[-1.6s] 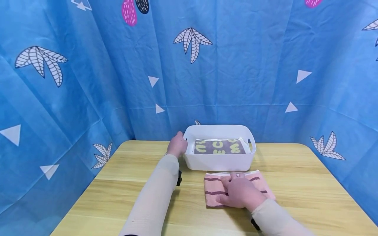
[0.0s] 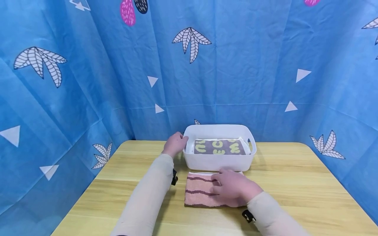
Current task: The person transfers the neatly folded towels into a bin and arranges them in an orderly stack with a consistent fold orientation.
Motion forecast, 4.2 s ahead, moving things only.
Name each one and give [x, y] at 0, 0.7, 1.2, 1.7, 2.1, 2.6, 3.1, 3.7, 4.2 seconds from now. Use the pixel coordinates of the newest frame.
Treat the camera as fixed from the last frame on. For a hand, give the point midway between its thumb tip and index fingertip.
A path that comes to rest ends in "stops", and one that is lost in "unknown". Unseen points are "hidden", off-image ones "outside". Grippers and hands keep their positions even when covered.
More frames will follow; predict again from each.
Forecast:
left hand: [183, 139] [182, 155] [186, 174] [187, 182] [186, 186] [187, 192] [186, 193] [186, 192] [187, 190]
right hand: [208, 186] [236, 180] [243, 182] [243, 185] [244, 189] [244, 190] [244, 190] [243, 190] [240, 187]

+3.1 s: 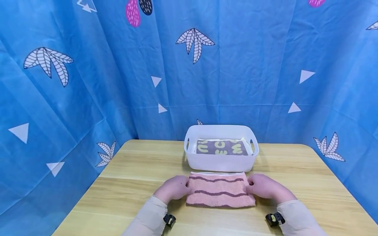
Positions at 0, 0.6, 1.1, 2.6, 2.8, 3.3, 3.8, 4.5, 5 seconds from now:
pink striped folded towel: [220, 190] [220, 191] [220, 189] [219, 178] [220, 174] [221, 163] [221, 154] [223, 144] [221, 137]
left hand: [188, 192] [188, 191] [189, 189] [184, 177] [186, 172] [188, 161] [188, 154] [192, 144] [193, 136]
right hand: [245, 190] [245, 190] [241, 187] [248, 177] [248, 173] [249, 163] [249, 154] [249, 144] [246, 136]

